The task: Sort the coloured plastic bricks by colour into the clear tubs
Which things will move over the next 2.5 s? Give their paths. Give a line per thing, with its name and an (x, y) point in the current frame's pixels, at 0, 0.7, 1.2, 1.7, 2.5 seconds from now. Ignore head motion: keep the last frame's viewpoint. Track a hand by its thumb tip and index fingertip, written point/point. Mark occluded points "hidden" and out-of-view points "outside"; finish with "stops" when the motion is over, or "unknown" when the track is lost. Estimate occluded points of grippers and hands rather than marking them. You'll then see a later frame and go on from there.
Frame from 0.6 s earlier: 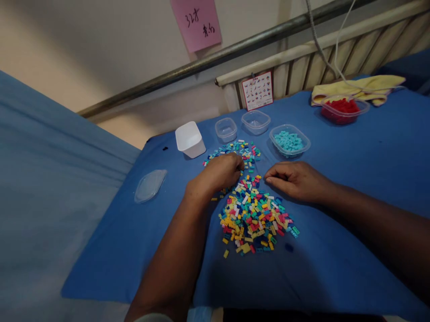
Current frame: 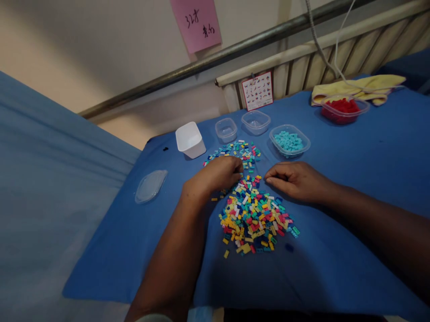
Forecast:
small turquoise plastic bricks: hidden (248, 163) (242, 156) (288, 133) hidden
left hand: (237, 175)/(238, 175) (243, 167)/(248, 168) (242, 160)/(246, 157) (283, 137)/(290, 133) (242, 162)/(243, 162)

